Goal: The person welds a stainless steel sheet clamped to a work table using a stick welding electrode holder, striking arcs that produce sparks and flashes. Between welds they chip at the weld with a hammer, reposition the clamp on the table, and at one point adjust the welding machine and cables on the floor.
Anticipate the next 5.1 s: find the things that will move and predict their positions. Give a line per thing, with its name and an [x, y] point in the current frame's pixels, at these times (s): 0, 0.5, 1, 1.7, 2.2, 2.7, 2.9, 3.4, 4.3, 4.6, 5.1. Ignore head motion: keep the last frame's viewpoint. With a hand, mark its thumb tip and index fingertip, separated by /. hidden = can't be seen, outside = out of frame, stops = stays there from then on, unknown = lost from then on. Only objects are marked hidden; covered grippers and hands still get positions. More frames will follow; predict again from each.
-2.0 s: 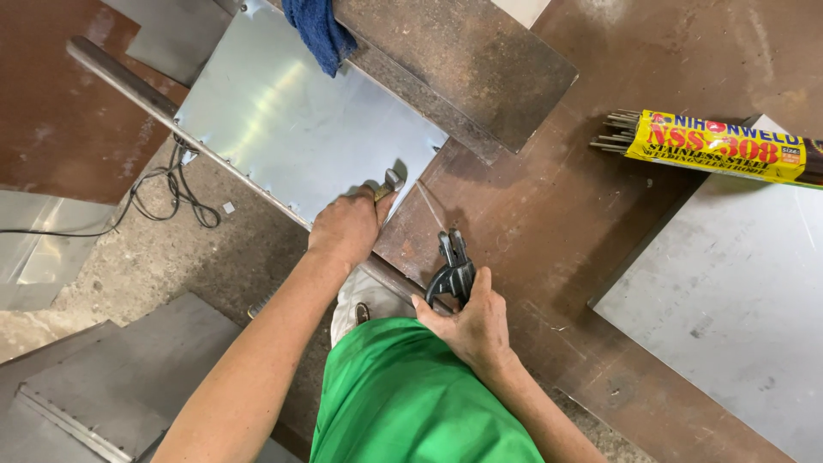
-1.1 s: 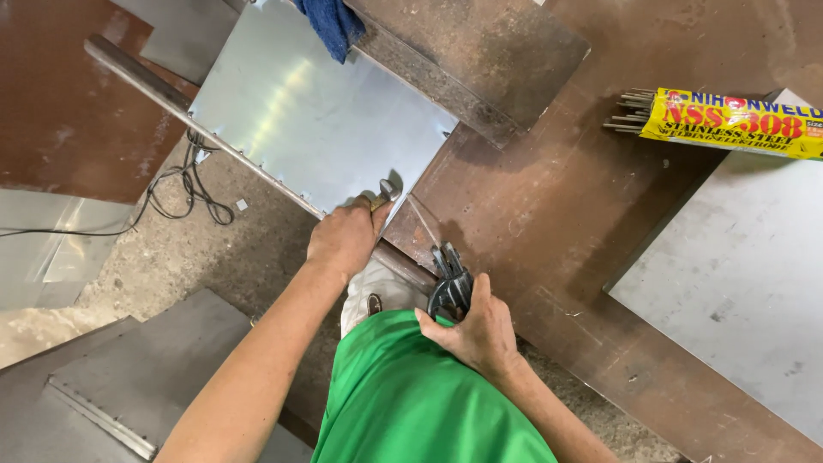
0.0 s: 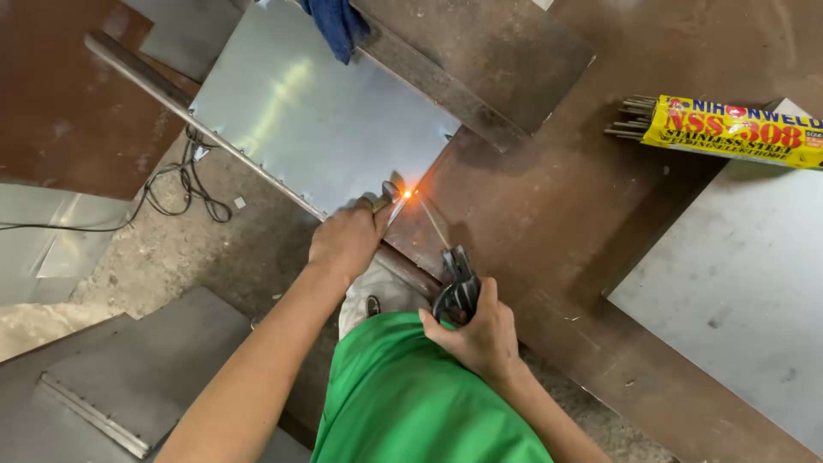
hammer with yellow and black handle: [381, 202] [381, 201] [387, 195] [355, 238] [359, 237] [359, 237] [359, 238] [373, 217] [399, 176] stops
black electrode holder with welding rod: [459, 286] [467, 285] [474, 290] [441, 313] [438, 310] [438, 307] [438, 306] [439, 305] [465, 255] stops
left hand: [389, 209]/[369, 214] [390, 206]/[367, 218] [396, 200]/[373, 211] [366, 243]/[339, 253] [369, 241]/[341, 253] [369, 242]/[341, 253] [369, 242]/[342, 254] [366, 244]/[341, 253] [411, 179]/[384, 196] stops
right hand: [424, 316]/[467, 288] [428, 317]/[475, 305] [435, 320]/[480, 308] [416, 349]/[459, 319] [412, 344]/[453, 311] [412, 342]/[453, 311] [412, 341]/[454, 310] [413, 340]/[453, 308] [425, 284]/[474, 278] stops

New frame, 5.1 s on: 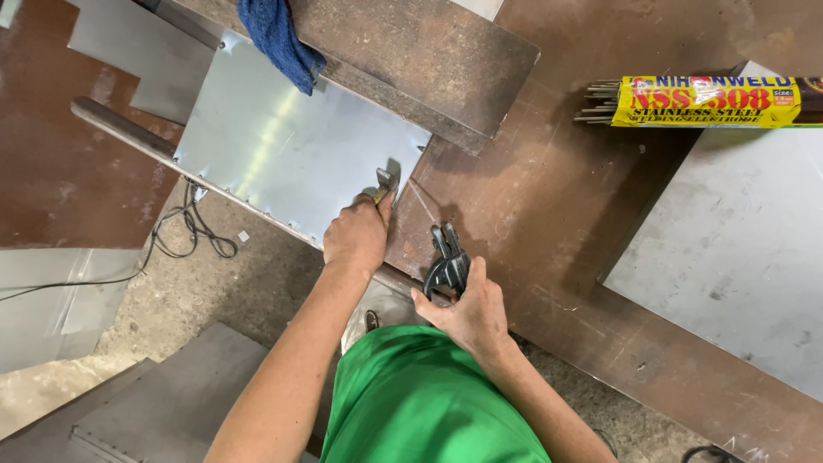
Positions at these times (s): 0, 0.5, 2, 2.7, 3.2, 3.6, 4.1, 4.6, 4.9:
hammer with yellow and black handle: [379, 194] [378, 195] [349, 254] [246, 264] [245, 242] outside outside outside outside
black electrode holder with welding rod: [449, 261] [448, 260] [439, 330] hidden hidden [747, 9] [605, 60] [582, 71] [572, 76]
left hand: [389, 195]/[367, 216] [387, 201]/[381, 195] [352, 259]/[339, 260] [252, 269]/[247, 274] [256, 235]/[252, 246] outside outside outside outside
right hand: [416, 294]/[461, 282] [415, 296]/[455, 273] [393, 339]/[433, 342] unknown

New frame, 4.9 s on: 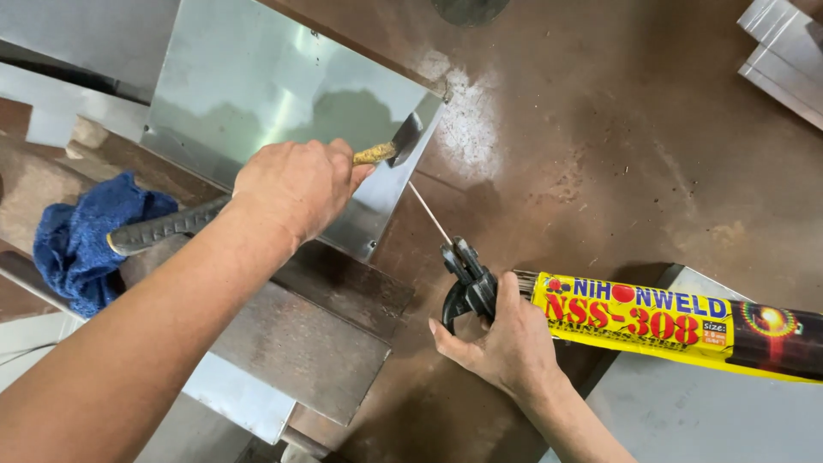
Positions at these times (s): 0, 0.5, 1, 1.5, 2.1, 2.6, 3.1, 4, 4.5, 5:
hammer with yellow and black handle: [363, 157] [364, 157] [364, 157] [363, 157] [361, 157] [364, 157] [377, 130] stops
black electrode holder with welding rod: [471, 282] [472, 278] [472, 278] [471, 278] [473, 281] [479, 275] [491, 240] [483, 240] stops
left hand: [370, 168]/[329, 172] [368, 168]/[326, 174] [369, 169]/[328, 173] [369, 169]/[327, 174] [358, 172]/[325, 178] [369, 171]/[329, 173] [383, 145]/[343, 151] [386, 150]/[345, 154] [385, 150]/[344, 155] [378, 153]/[348, 155]
right hand: [437, 328]/[491, 297] [436, 327]/[492, 297] [435, 326]/[491, 296] [434, 327]/[490, 297] [437, 325]/[485, 280] [440, 322]/[492, 280] [447, 280]/[502, 264] [442, 278]/[497, 261] [441, 286]/[495, 268] [441, 281]/[493, 260]

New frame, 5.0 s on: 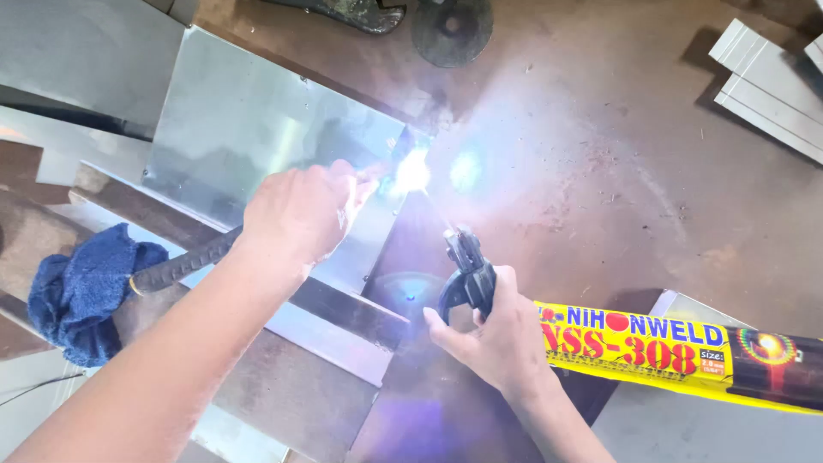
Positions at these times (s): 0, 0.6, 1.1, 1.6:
hammer with yellow and black handle: [364, 175] [366, 174] [366, 174] [365, 219]
black electrode holder with welding rod: [469, 273] [473, 273] [466, 312] [448, 345]
left hand: [363, 192]/[334, 194] [370, 188]/[333, 192] [372, 190]/[335, 194] [368, 233]/[336, 230]
right hand: [430, 316]/[481, 293] [432, 317]/[484, 292] [432, 362]/[488, 330] [417, 397]/[471, 361]

